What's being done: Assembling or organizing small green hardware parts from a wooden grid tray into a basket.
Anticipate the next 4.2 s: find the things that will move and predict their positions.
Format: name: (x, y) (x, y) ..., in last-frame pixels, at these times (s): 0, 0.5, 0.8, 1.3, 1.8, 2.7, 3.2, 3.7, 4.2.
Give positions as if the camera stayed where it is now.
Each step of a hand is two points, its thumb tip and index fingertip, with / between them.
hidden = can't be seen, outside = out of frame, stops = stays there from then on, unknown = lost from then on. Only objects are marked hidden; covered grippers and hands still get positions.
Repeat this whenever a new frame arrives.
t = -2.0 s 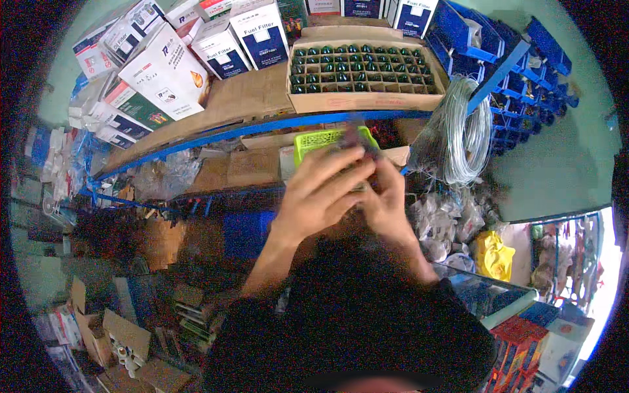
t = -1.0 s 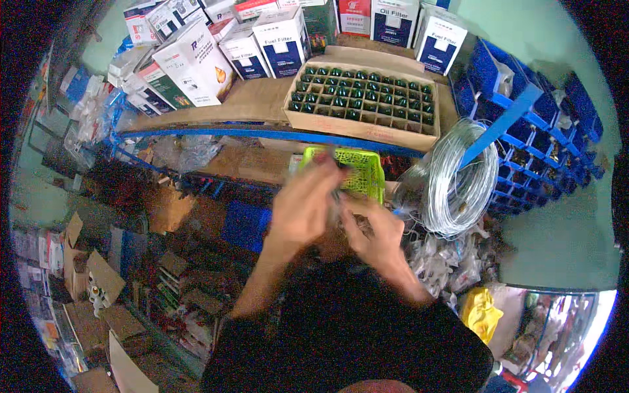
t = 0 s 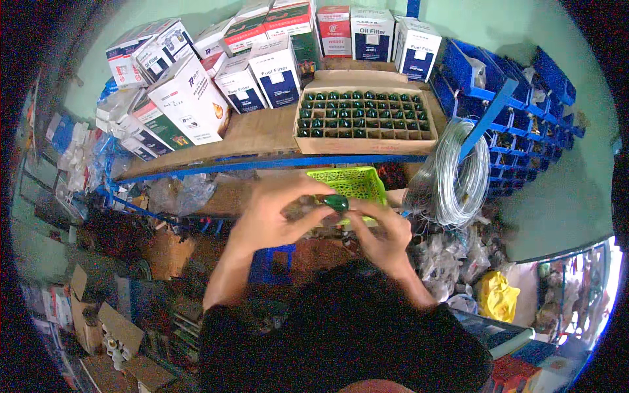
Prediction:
dirty patterned rag: (307, 209) (282, 116) (268, 115) (270, 117) (291, 171) (304, 169) (358, 220) (294, 174) (357, 207)
small green bulb: (335, 202) (317, 103) (319, 112) stops
small green bulb: (305, 114) (303, 112) (302, 112) (305, 117) (329, 179) (339, 187) (335, 190) (331, 194) hidden
left hand: (325, 207)/(326, 184) (307, 106)/(310, 91) (294, 112)/(291, 106) (294, 115)/(291, 110) (317, 176)/(322, 161) (314, 153)/(301, 150) (341, 211)/(332, 190) (306, 186)/(295, 163) (338, 211)/(360, 200)
right hand: (349, 218)/(355, 202) (350, 230)/(358, 209) (354, 231)/(361, 211) (363, 207)/(375, 182) (335, 196)/(339, 181) (348, 207)/(349, 194) (341, 214)/(343, 205) (342, 212)/(349, 197) (357, 206)/(358, 201)

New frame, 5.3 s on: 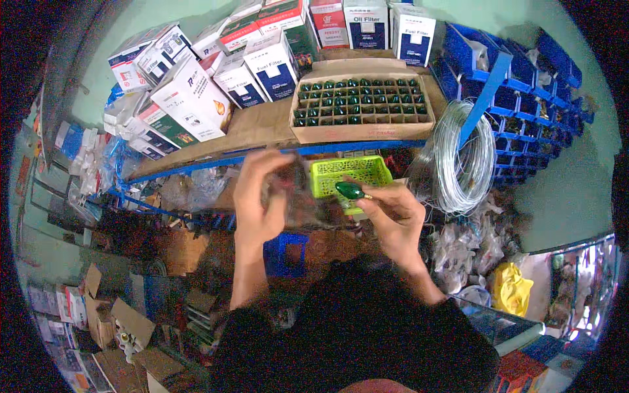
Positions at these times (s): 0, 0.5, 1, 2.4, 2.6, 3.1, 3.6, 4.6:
dirty patterned rag: (290, 192) (297, 193) (270, 130) (346, 218) (316, 213) (309, 218) (301, 212) (327, 206)
small green bulb: (349, 190) (325, 166) (301, 102) stops
small green bulb: (304, 95) (304, 95) (304, 95) (304, 95) (304, 95) (308, 91) (305, 69) hidden
left hand: (283, 187)/(283, 154) (319, 169)/(312, 152) (300, 98)/(290, 92) (313, 208)/(328, 200) (286, 209)/(304, 196) (288, 226)/(295, 201) (275, 219)/(285, 199) (320, 205)/(308, 185)
right hand: (360, 203)/(365, 192) (344, 198)/(353, 172) (352, 206)/(361, 183) (374, 224)/(378, 209) (350, 197)/(351, 182) (309, 93)/(311, 87) (312, 62)/(316, 56) (336, 205)/(340, 195)

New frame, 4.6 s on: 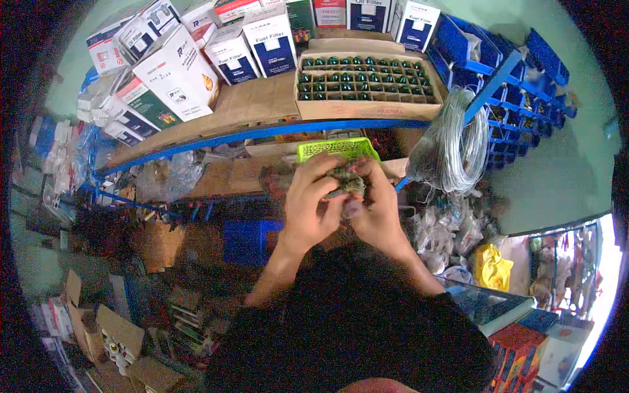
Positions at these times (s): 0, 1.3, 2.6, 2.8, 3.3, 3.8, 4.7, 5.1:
dirty patterned rag: (339, 184) (348, 203) (300, 199) (301, 202) (249, 117) (264, 116) (298, 122) (350, 174)
small green bulb: hidden (349, 175) (340, 186) (337, 175) (296, 55) (307, 69) stops
small green bulb: hidden hidden hidden hidden hidden hidden (344, 91) (360, 144)
left hand: (330, 183)/(320, 161) (335, 171)/(339, 159) (314, 172)/(320, 153) (326, 184)/(332, 162) (290, 57)/(289, 45) (297, 64)/(301, 60) (329, 82)/(330, 75) (370, 162)/(368, 129)
right hand: (344, 183)/(350, 172) (358, 183)/(370, 181) (359, 209)/(358, 196) (355, 199)/(358, 187) (354, 187)/(354, 162) (360, 191)/(360, 167) (375, 149)/(386, 122) (371, 162)/(384, 146)

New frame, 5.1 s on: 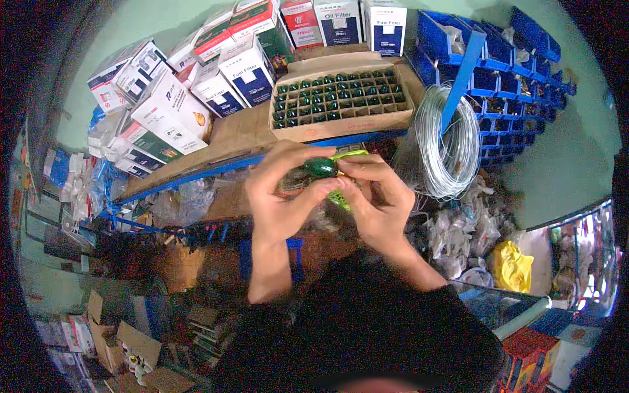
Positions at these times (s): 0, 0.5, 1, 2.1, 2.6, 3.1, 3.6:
dirty patterned rag: (313, 196) (339, 192) (344, 165) (352, 229) (344, 234) (352, 233) (388, 229)
small green bulb: (320, 167) (269, 155) hidden hidden hidden hidden (222, 100)
left hand: (332, 183)/(325, 152) (281, 162)/(276, 140) (327, 198)/(332, 184) (338, 218)/(337, 205) (335, 222)/(333, 211) (336, 220)/(341, 198) (225, 110)/(217, 93)
right hand: (334, 183)/(344, 166) (359, 185)/(355, 179) (343, 205)/(347, 181) (353, 200)/(353, 199) (346, 211)/(352, 211) (361, 195)/(353, 207) (389, 199)/(381, 205)

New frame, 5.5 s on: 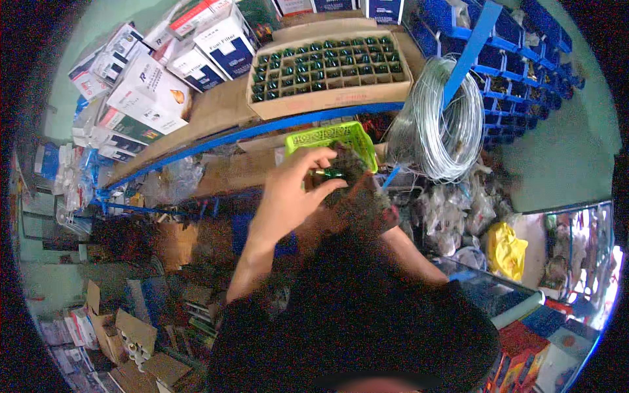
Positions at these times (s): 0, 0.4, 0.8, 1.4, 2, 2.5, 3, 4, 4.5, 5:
dirty patterned rag: (359, 192) (347, 178) (347, 182) (360, 204) (322, 182) (339, 180) (349, 186) (356, 192) (354, 209) (367, 219)
small green bulb: (331, 174) (336, 176) (340, 178) (345, 180) hidden hidden (317, 174) (278, 91) (286, 54) hidden
left hand: (335, 181)/(332, 152) (332, 188)/(331, 180) (345, 189)/(341, 187) (337, 187)/(332, 178) (341, 193)/(339, 179) (340, 198)/(337, 189) (308, 184)/(308, 175) (281, 101)/(269, 87) (293, 60)/(290, 46) (288, 56)/(289, 50)
right hand: (343, 178)/(335, 164) (341, 192)/(347, 176) (355, 175)/(356, 181) (369, 175)/(360, 169) (348, 185)/(352, 181) (360, 163)/(359, 178) (340, 190)/(343, 167) (340, 188)/(342, 169) (373, 191)/(351, 183) (366, 198)/(350, 200)

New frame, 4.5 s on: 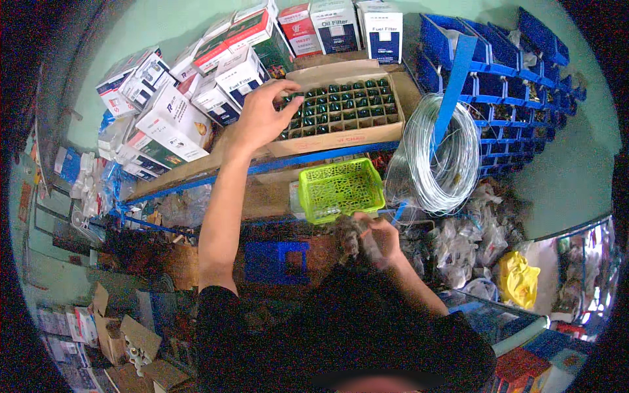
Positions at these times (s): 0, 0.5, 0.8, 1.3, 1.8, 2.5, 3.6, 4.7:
dirty patterned rag: (356, 240) (366, 249) (349, 241) (330, 230) (311, 219) (299, 203) (331, 234) (310, 241)
small green bulb: hidden (300, 101) (304, 154) (330, 203) (336, 196) (324, 214) hidden (334, 216)
left hand: (299, 102)/(296, 90) (294, 100)/(294, 93) (287, 153)/(289, 143) (314, 222)/(310, 198) (300, 226)/(296, 215) (303, 216)/(300, 200) (316, 228)/(316, 208) (305, 229)/(306, 218)
right hand: (374, 223)/(354, 216) (366, 230)/(351, 231) (341, 240)/(346, 220) (339, 211)/(345, 198) (343, 205)/(347, 199) (335, 223)/(337, 214) (339, 231)/(343, 223) (346, 222)/(349, 219)

